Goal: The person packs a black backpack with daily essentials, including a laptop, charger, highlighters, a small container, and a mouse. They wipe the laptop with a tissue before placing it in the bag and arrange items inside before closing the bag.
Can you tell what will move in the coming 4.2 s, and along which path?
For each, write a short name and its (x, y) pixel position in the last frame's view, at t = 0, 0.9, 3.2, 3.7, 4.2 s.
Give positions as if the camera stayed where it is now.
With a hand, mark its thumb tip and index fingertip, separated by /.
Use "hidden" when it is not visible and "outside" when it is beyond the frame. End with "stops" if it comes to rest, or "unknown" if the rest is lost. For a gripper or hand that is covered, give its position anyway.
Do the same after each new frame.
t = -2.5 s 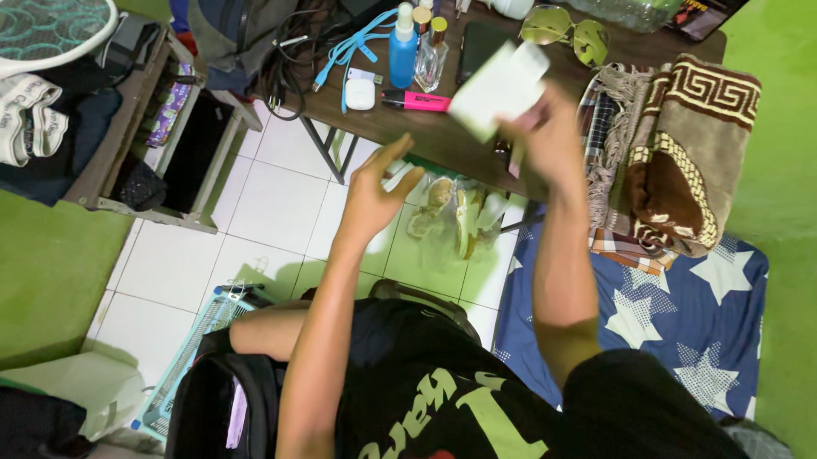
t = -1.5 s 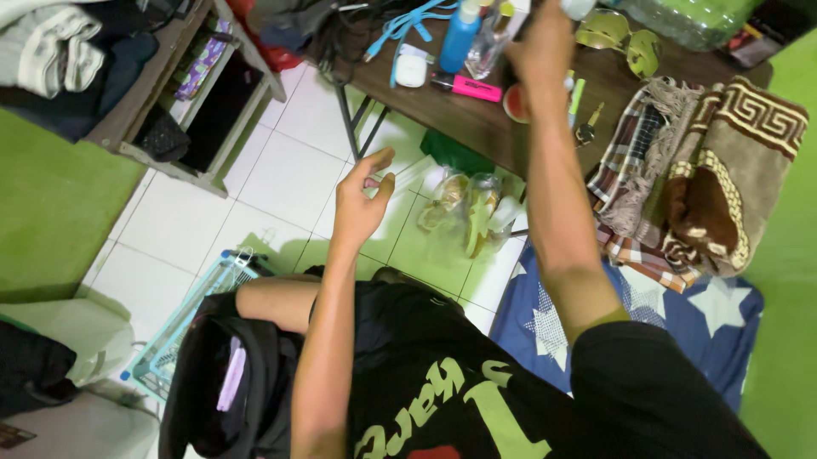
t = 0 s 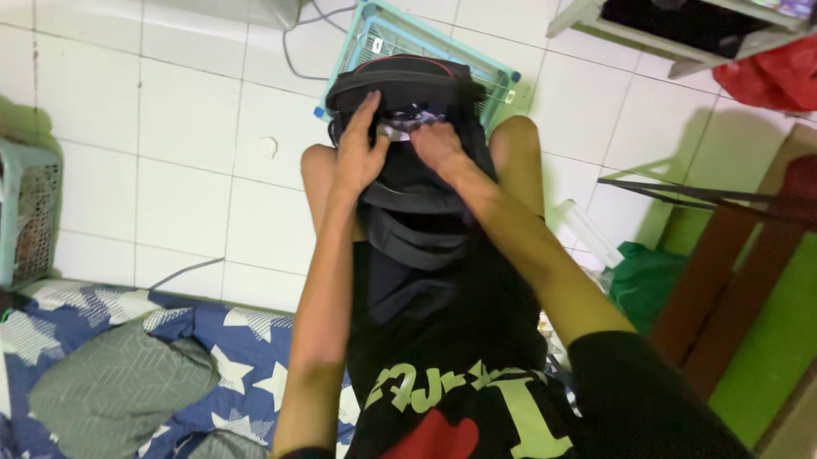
pale pink notebook: (406, 125) (740, 170) hidden hidden hidden
black backpack: (411, 159) (410, 122) stops
left hand: (384, 134)/(376, 94) (632, 129)/(659, 126) outside outside outside
right hand: (422, 136)/(419, 135) (615, 210)/(677, 159) unknown

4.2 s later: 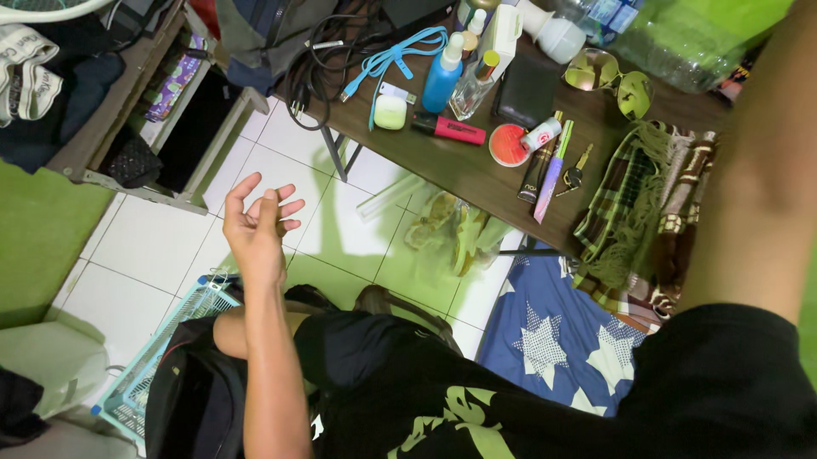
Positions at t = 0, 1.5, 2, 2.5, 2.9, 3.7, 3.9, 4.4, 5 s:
pale pink notebook: hidden hidden (543, 50) (603, 29) stops
black backpack: (198, 393) (198, 393) (198, 393) (198, 393) (198, 393) (250, 370) (254, 359) (271, 350) (257, 355)
left hand: (269, 190)/(258, 175) (267, 218)/(259, 203) (271, 230)/(263, 213) (246, 232)/(239, 213) (136, 400)/(78, 402) outside outside outside outside

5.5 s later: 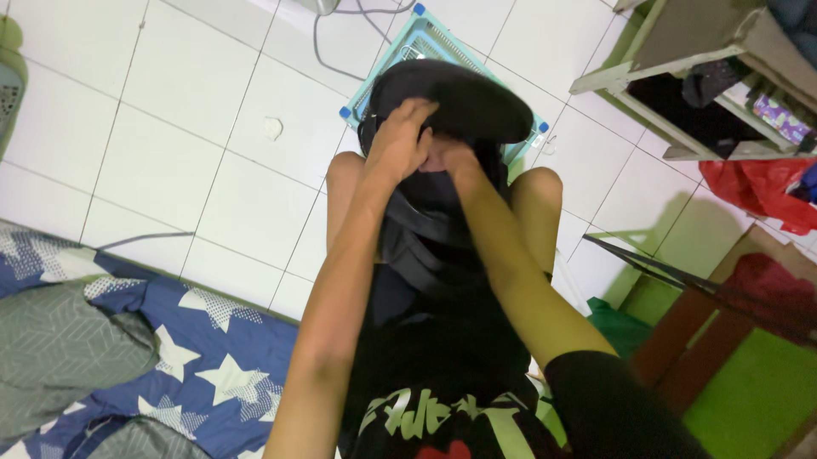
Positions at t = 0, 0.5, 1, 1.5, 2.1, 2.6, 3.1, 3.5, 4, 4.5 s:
black wired mouse: hidden (451, 154) (634, 237) (803, 419) outside outside outside outside outside outside
black backpack: (437, 172) (436, 172) (397, 160) (397, 160) (397, 160) (397, 160) (397, 160) (397, 160) (397, 160) (433, 165)
left hand: (427, 132)/(435, 105) (437, 134)/(437, 108) (625, 204)/(622, 167) outside outside outside outside outside outside (554, 270)/(554, 251)
right hand: (423, 166)/(424, 148) (449, 173)/(434, 139) (634, 229)/(683, 188) outside outside outside outside outside outside (571, 290)/(577, 265)

